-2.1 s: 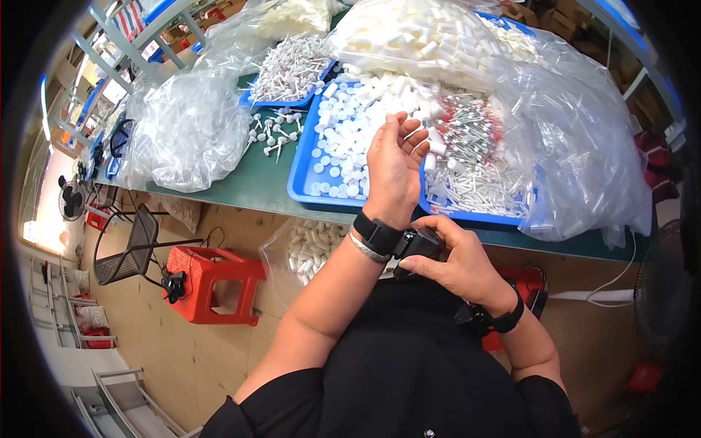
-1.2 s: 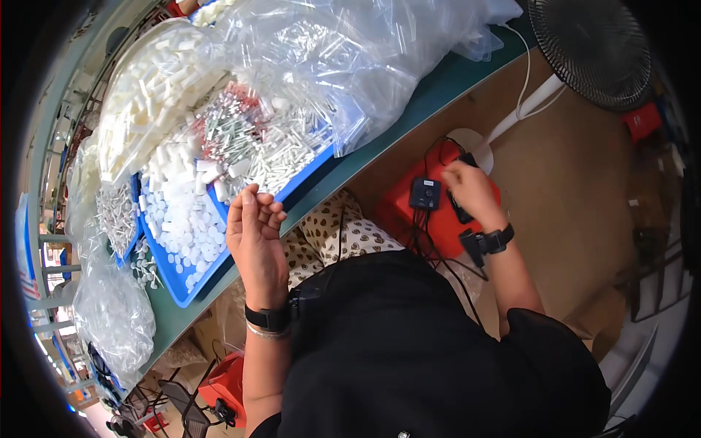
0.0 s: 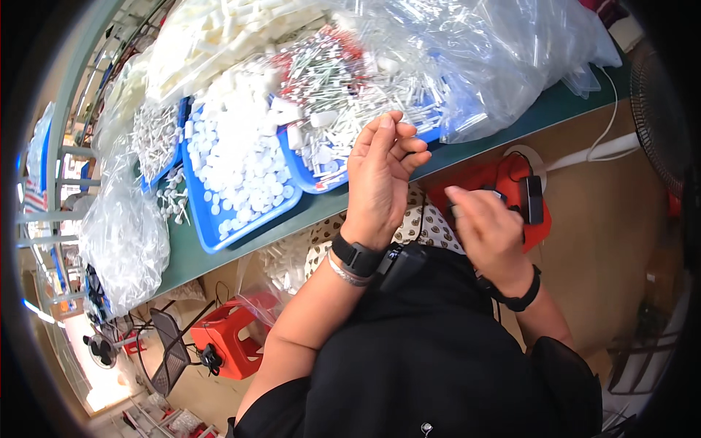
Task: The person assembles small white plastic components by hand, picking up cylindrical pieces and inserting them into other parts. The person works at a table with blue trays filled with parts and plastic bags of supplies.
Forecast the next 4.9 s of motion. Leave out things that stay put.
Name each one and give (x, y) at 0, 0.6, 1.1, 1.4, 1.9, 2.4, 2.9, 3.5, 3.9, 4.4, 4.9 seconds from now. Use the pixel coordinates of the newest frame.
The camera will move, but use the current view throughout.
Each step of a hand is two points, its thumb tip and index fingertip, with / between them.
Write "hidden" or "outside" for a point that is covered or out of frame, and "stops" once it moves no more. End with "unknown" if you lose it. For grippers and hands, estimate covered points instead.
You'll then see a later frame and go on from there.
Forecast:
left hand: (386, 121)/(398, 115) (358, 143)/(371, 135) (388, 164)/(414, 161) (387, 165)/(415, 161) (350, 136)/(375, 125) (332, 122)/(357, 108) (333, 111)/(354, 101) (324, 108)/(341, 95) (320, 99)/(339, 86) (328, 85)/(349, 76) (354, 75)/(376, 73)
right hand: (464, 209)/(456, 190) (414, 267)/(401, 242) (420, 302)/(401, 283) (421, 302)/(413, 279) (404, 283)/(405, 257) (387, 283)/(379, 241) (378, 287)/(367, 226) (378, 273)/(370, 222) (378, 282)/(386, 180) (399, 218)/(386, 196) (391, 209)/(401, 174)

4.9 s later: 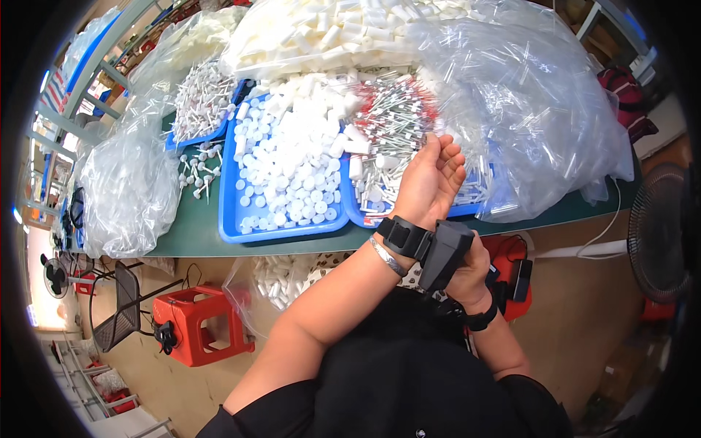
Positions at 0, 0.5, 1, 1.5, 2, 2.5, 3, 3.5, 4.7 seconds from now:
small black plastic device: hidden hidden hidden hidden hidden (487, 272) (488, 278) (491, 289) (488, 298)
left hand: (429, 136)/(447, 142) (465, 183)/(475, 180) (452, 187)/(449, 176) (465, 253)/(468, 258) (457, 251)/(461, 255) (486, 271)/(489, 258) (481, 271)/(495, 263) (483, 299)/(496, 279) (481, 308)/(502, 287)
right hand: (422, 259)/(441, 233) (442, 263)/(461, 237) (478, 238)/(484, 217) (506, 293)/(509, 290) (501, 305)/(501, 302) (496, 270)/(493, 265) (552, 222)/(534, 210) (543, 206)/(526, 200) (508, 204)/(493, 204)

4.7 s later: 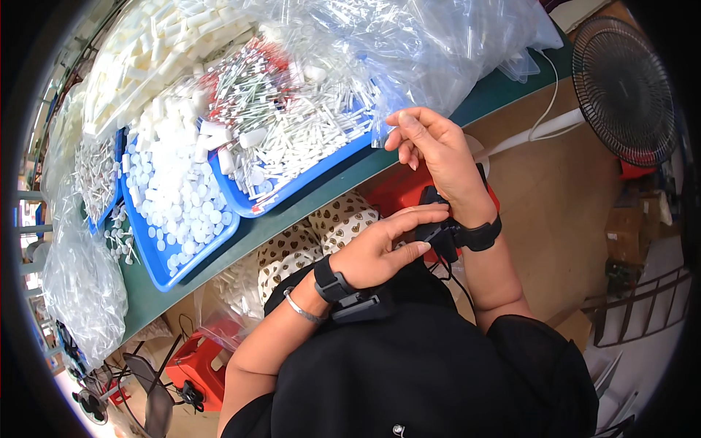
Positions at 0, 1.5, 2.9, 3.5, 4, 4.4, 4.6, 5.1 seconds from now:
small black plastic device: (432, 232) (416, 223) (421, 223) (419, 219) (417, 221) (415, 220) (417, 225) (411, 233)
left hand: (427, 247)/(443, 213) (411, 229)/(418, 202) (427, 241)/(420, 194) (411, 221)/(418, 195) (418, 230)/(422, 205) (406, 228)/(407, 206) (408, 232)/(414, 213) (402, 234)/(404, 222)
right hand: (403, 117)/(388, 124) (363, 137)/(362, 140) (356, 135)/(357, 144) (358, 142)/(355, 154) (361, 145)/(353, 158) (340, 167)/(343, 176) (337, 175)/(343, 181) (336, 187)/(343, 186)

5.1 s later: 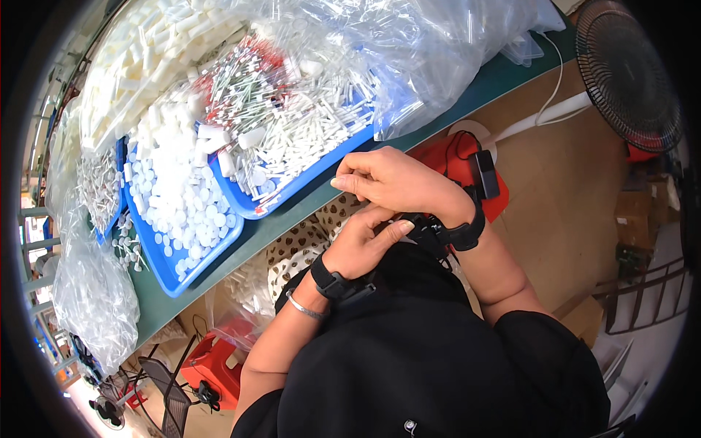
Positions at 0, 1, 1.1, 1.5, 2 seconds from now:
small black plastic device: (418, 227) (431, 220) (432, 221) (436, 221) hidden
left hand: (409, 228)/(411, 216) (425, 237)/(421, 195) (430, 242)/(423, 195) (430, 241)/(425, 191) (336, 195)/(342, 170)
right hand: (339, 183)/(347, 182) (353, 135)/(350, 152) (353, 131)/(352, 151) (362, 123)/(356, 140) (460, 183)/(465, 186)

